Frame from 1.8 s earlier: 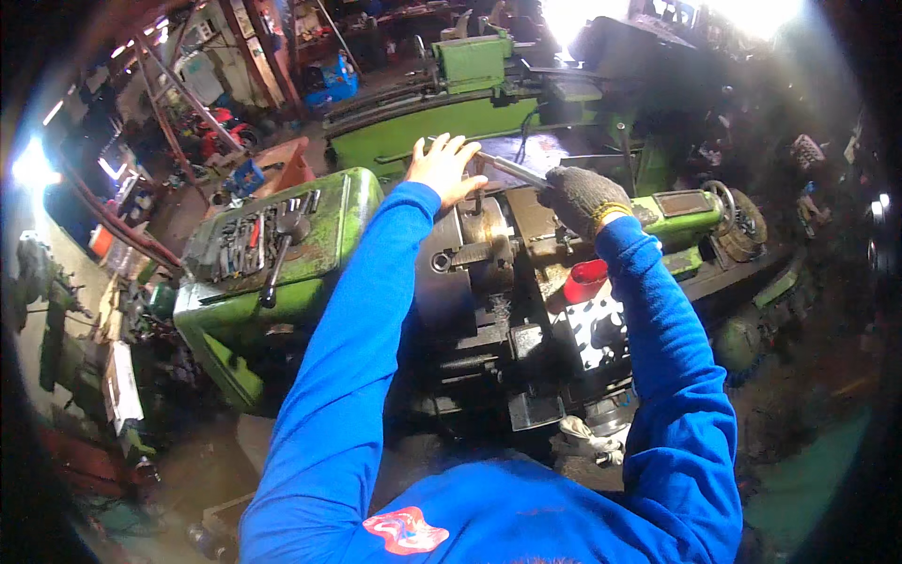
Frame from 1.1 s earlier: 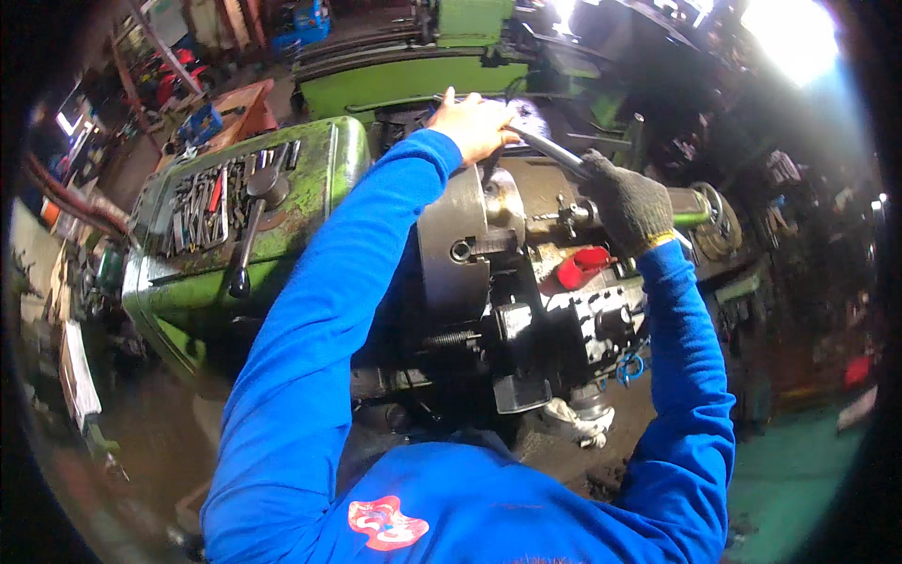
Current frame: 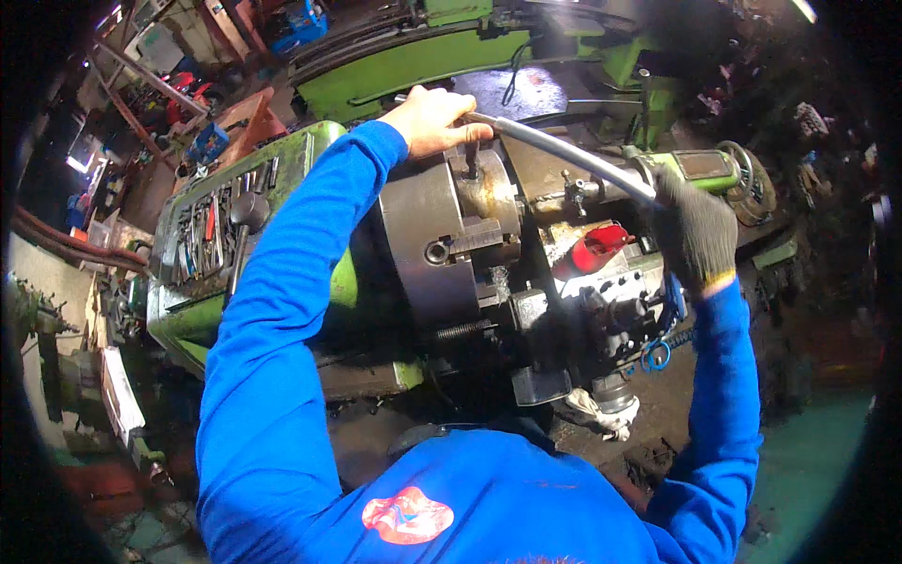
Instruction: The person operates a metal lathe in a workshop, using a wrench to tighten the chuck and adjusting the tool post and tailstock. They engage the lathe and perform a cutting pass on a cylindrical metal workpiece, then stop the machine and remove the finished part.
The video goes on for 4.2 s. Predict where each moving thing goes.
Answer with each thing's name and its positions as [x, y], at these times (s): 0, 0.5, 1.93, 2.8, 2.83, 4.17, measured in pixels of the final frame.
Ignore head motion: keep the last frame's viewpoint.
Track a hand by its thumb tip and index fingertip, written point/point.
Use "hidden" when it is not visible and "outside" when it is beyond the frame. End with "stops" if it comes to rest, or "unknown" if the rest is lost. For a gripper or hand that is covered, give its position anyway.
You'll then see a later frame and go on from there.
chuck key with long steel pipe handle: [543, 142] [544, 123] [533, 111] [464, 238] [489, 238] [477, 92]
tailstock handwheel: [738, 172] [738, 172] [738, 172] [738, 172] [738, 172] [729, 156]
left hand: [488, 136]/[459, 121] [484, 117]/[454, 115] [487, 119]/[437, 125] [394, 151]/[445, 106] [399, 159]/[447, 109] [447, 144]/[421, 125]
right hand: [654, 205]/[656, 172] [647, 151]/[656, 142] [625, 119]/[627, 102] [707, 309]/[695, 287] [707, 324]/[693, 303] [735, 150]/[742, 142]

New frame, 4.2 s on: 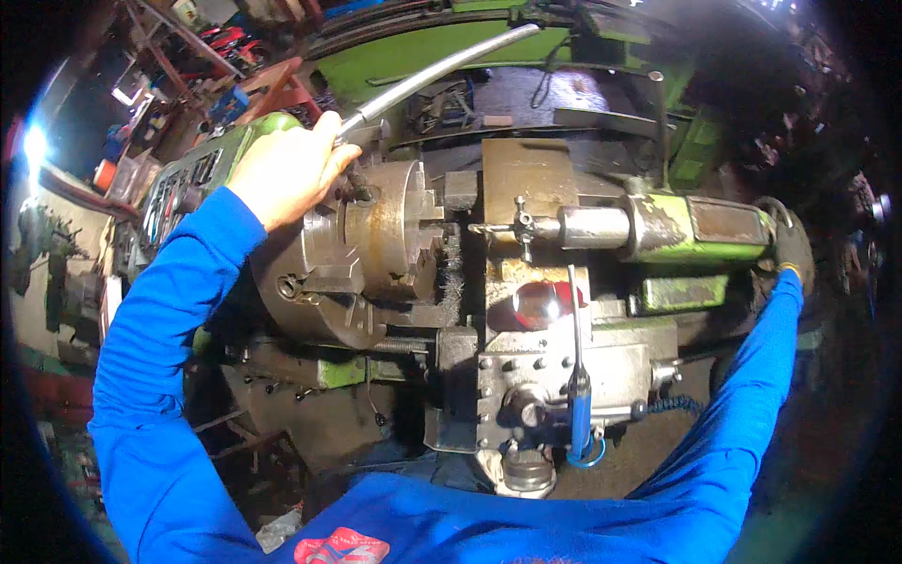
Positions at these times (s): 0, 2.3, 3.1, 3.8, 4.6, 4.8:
chuck key with long steel pipe handle: [402, 90] hidden [263, 145] [273, 140] [278, 138] [270, 139]
small hollow steel sleeve: hidden hidden hidden [457, 290] [457, 333] [446, 331]
tailstock handwheel: [772, 226] hidden [781, 255] stops
left hand: [346, 154]/[326, 130] [371, 113]/[359, 95] [394, 135]/[376, 117] [401, 131]/[388, 107] [418, 148]/[399, 103] [416, 154]/[391, 99]
right hand: [781, 219]/[792, 211] [593, 561]/[606, 556] [471, 204]/[474, 210] [446, 296]/[462, 288] [454, 345]/[469, 333] [441, 339]/[456, 329]

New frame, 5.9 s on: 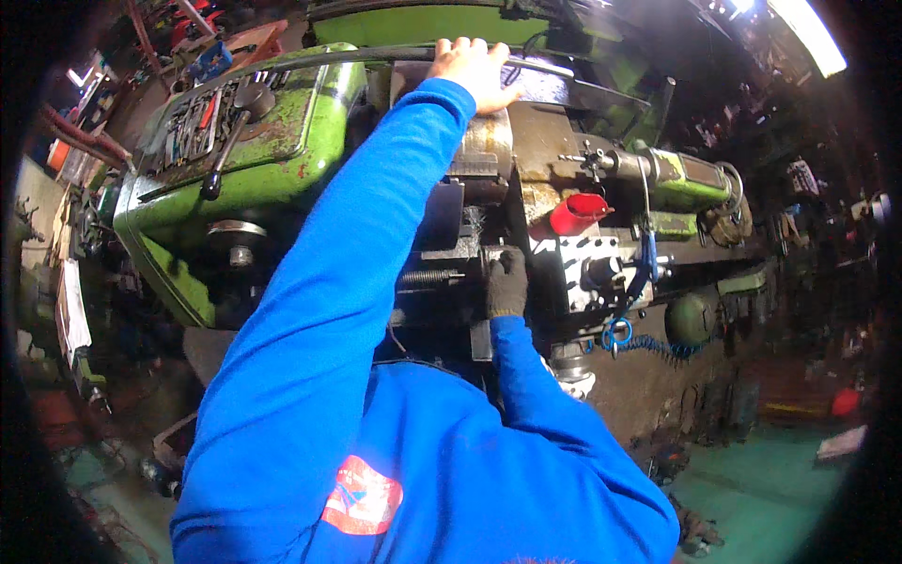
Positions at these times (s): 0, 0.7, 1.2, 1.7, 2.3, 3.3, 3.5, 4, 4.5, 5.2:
chuck key with long steel pipe handle: [378, 54] [376, 53] [368, 54] [372, 55] [376, 56] [388, 54] [377, 56] [381, 59] [389, 54] [359, 24]
small hollow steel sleeve: [500, 250] [497, 265] [487, 287] [459, 307] [465, 314] [503, 249] [500, 241] hidden hidden hidden
left hand: [515, 88]/[493, 47] [513, 88]/[489, 49] [502, 83]/[476, 43] [492, 79]/[469, 44] [494, 80]/[470, 44] [495, 88]/[485, 50] [492, 91]/[485, 55] [493, 92]/[485, 59] [500, 86]/[492, 50] [446, 33]/[447, 4]
right hand: [494, 260]/[502, 247] [486, 265]/[492, 252] [469, 304]/[480, 280] [449, 342]/[453, 296] [459, 339]/[449, 302] [486, 265]/[492, 252] [495, 263]/[507, 239] [836, 242]/[839, 247] [617, 421]/[618, 423] [526, 519]/[524, 518]

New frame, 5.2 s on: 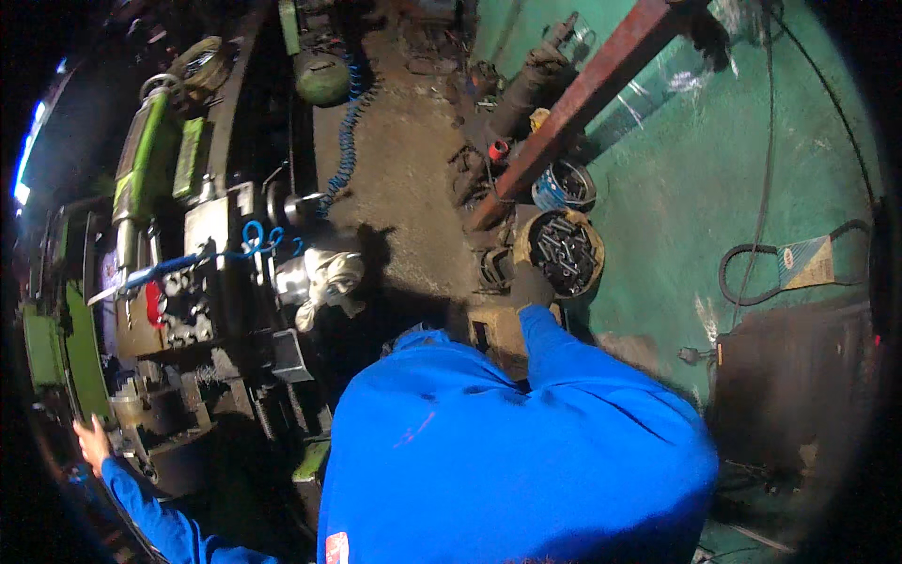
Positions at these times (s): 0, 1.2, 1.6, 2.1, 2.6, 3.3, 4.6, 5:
chuck key with long steel pipe handle: [110, 486] [84, 436] [82, 438] [86, 440] [83, 438] [89, 440] [129, 503] [126, 494]
left hand: [90, 414]/[72, 414] [96, 423]/[73, 429] [96, 425]/[71, 429] [97, 427]/[74, 431] [97, 430]/[74, 433] [99, 439]/[76, 441] [99, 417]/[90, 430] [99, 397]/[87, 408]
right hand: [521, 273]/[522, 272] [528, 287]/[535, 283] [559, 276]/[572, 272] [555, 288]/[565, 280] [557, 254]/[562, 250] [553, 236]/[565, 226] [527, 194]/[528, 188] [261, 360]/[235, 358]

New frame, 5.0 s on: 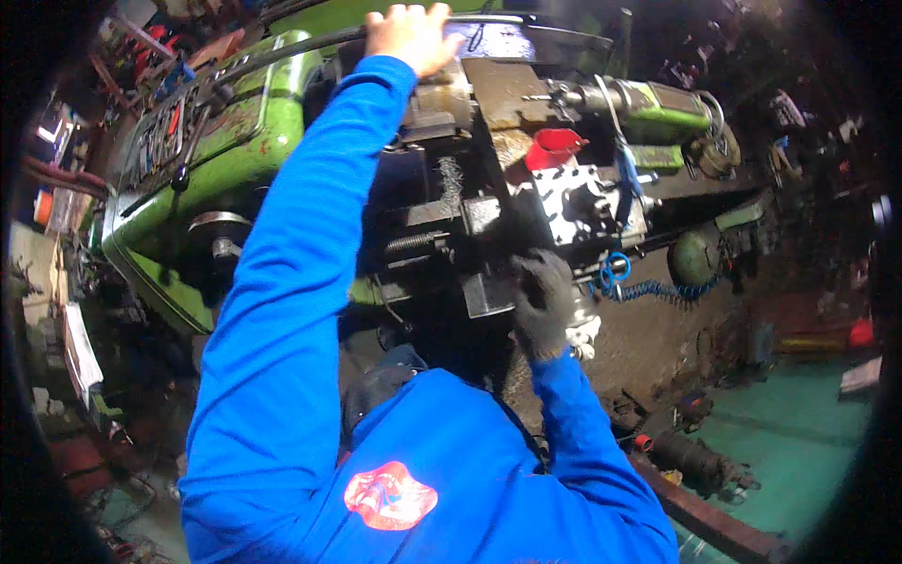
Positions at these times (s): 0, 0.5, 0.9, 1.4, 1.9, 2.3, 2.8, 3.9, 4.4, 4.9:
chuck key with long steel pipe handle: [321, 41] [334, 37] [332, 38] [325, 36] [327, 39] [320, 42] [327, 44] [378, 43] [377, 28] [379, 25]
small hollow steel sleeve: [519, 268] [492, 214] [486, 189] [486, 178] [504, 164] [489, 169] [486, 156] [478, 116] [474, 115] [468, 118]
left hand: [456, 39]/[437, 13] [455, 43]/[460, 17] [448, 46]/[445, 16] [429, 48]/[423, 22] [426, 47]/[419, 22] [434, 48]/[427, 21] [451, 43]/[436, 23] [445, 53]/[424, 45] [440, 35]/[424, 27] [441, 32]/[424, 24]
right hand: [522, 289]/[528, 264] [491, 222]/[493, 204] [471, 194]/[509, 161] [466, 190]/[505, 150] [497, 164]/[501, 140] [490, 184]/[485, 156] [492, 190]/[492, 153] [496, 114]/[504, 114] [489, 112]/[494, 110] [483, 118]/[485, 114]

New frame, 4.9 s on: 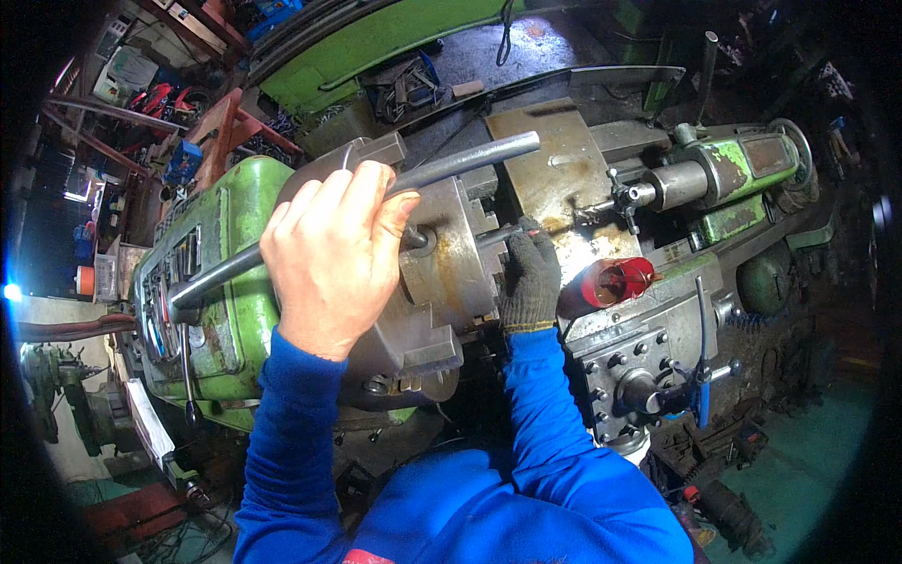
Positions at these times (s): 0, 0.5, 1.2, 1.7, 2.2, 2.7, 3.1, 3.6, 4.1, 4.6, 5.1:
chuck key with long steel pipe handle: [303, 234] [300, 237] [299, 237] [425, 98] [523, 163] [547, 237] [352, 317] [538, 179] [544, 224] [530, 173] [520, 225]
left hand: [413, 200]/[381, 189] [413, 197]/[381, 185] [415, 199]/[382, 187] [404, 196]/[386, 101] [444, 222]/[411, 183] [389, 160]/[378, 164] [416, 138]/[414, 94] [428, 239]/[381, 142] [447, 231]/[405, 185] [443, 185]/[428, 159] [459, 149]/[466, 130]
right hand: [519, 237]/[522, 222] [516, 237]/[517, 223] [511, 236]/[514, 222] [512, 234]/[514, 220] [508, 230]/[511, 219] [506, 232]/[511, 217] [510, 227]/[514, 214] [497, 237]/[504, 217] [520, 227]/[514, 222] [683, 370]/[744, 338] [610, 437]/[672, 441]

